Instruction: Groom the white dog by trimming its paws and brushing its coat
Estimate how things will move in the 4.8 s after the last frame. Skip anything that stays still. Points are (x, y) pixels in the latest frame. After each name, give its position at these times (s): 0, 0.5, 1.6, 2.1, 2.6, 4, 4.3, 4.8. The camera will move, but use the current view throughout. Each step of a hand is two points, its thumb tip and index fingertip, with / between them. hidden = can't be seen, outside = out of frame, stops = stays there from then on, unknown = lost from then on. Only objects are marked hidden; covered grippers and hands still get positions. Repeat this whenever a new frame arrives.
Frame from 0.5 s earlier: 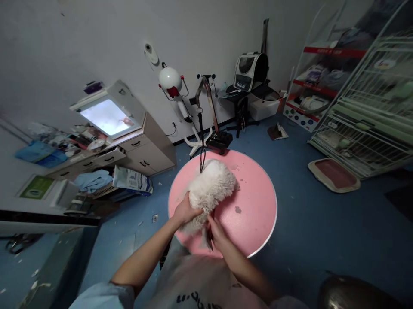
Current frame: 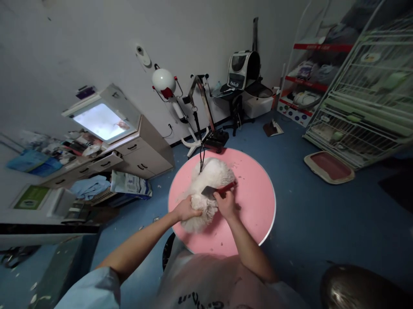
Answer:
red-handled slicker brush: (217, 191) (241, 190) (241, 204) (231, 198) (229, 200) (230, 208) (229, 204) (224, 201)
left hand: (199, 212)/(196, 198) (197, 215)/(199, 200) (199, 213)/(201, 201) (200, 212)/(202, 202) (201, 212)/(204, 202) (200, 211)/(204, 205) stops
right hand: (215, 193)/(217, 190) (230, 193)/(233, 191) (230, 204)/(233, 204) (225, 200)/(227, 199) (228, 199)/(231, 199) (231, 207)/(233, 208) (227, 204)/(229, 204) (229, 197)/(232, 197)

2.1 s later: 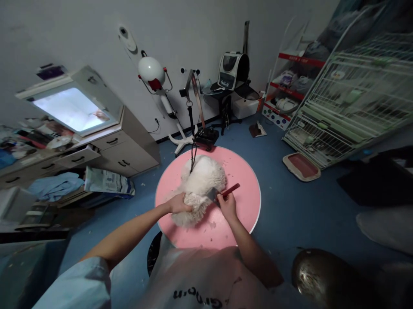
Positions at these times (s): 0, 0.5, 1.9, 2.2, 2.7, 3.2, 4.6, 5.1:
red-handled slicker brush: (223, 194) (221, 196) (221, 203) (221, 200) (216, 197) (217, 191) (218, 185) (232, 181)
left hand: (192, 208)/(194, 198) (193, 208)/(196, 198) (192, 208)/(195, 202) (193, 208)/(196, 204) (194, 209)/(197, 203) (196, 210)/(199, 205) (198, 211)/(203, 202) (194, 188)/(193, 191)
right hand: (217, 196)/(219, 195) (220, 195)/(223, 194) (223, 203)/(224, 203) (219, 199)/(221, 200) (221, 192)/(224, 193) (219, 189)/(222, 188) (219, 186)/(222, 185) unknown

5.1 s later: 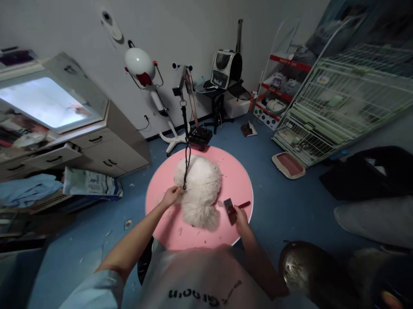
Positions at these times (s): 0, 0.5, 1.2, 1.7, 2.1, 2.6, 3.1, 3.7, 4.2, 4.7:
red-handled slicker brush: (227, 184) (242, 179) (221, 199) (231, 195) (232, 200) (236, 194) (239, 181) (234, 207) stops
left hand: (188, 191)/(186, 194) (205, 209)/(205, 203) (209, 209)/(208, 211) (215, 220)/(211, 211) (213, 218)/(212, 213) (210, 213)/(212, 215) (212, 219)/(213, 222) (210, 221)/(210, 215) (210, 212)/(211, 211) (209, 207)/(210, 210)

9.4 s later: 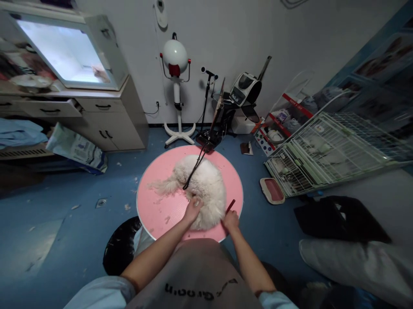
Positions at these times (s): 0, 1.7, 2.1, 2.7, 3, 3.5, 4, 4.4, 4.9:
red-handled slicker brush: hidden (244, 199) (244, 204) (231, 193) (213, 198) (218, 175) (218, 191) (223, 190) (227, 204)
left hand: (202, 201)/(201, 202) (214, 215)/(215, 211) (208, 207)/(212, 211) (210, 216)/(209, 222) (208, 218)/(205, 226) (209, 227)/(206, 231) (207, 224)/(203, 229) (205, 224)/(203, 229) (206, 200)/(206, 198)

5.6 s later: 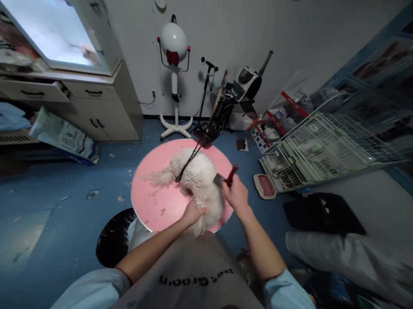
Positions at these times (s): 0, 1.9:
red-handled slicker brush: (226, 179) (219, 209)
left hand: (207, 209)/(206, 196) (210, 198)/(212, 200)
right hand: (219, 187)/(223, 184) (230, 206)/(233, 203)

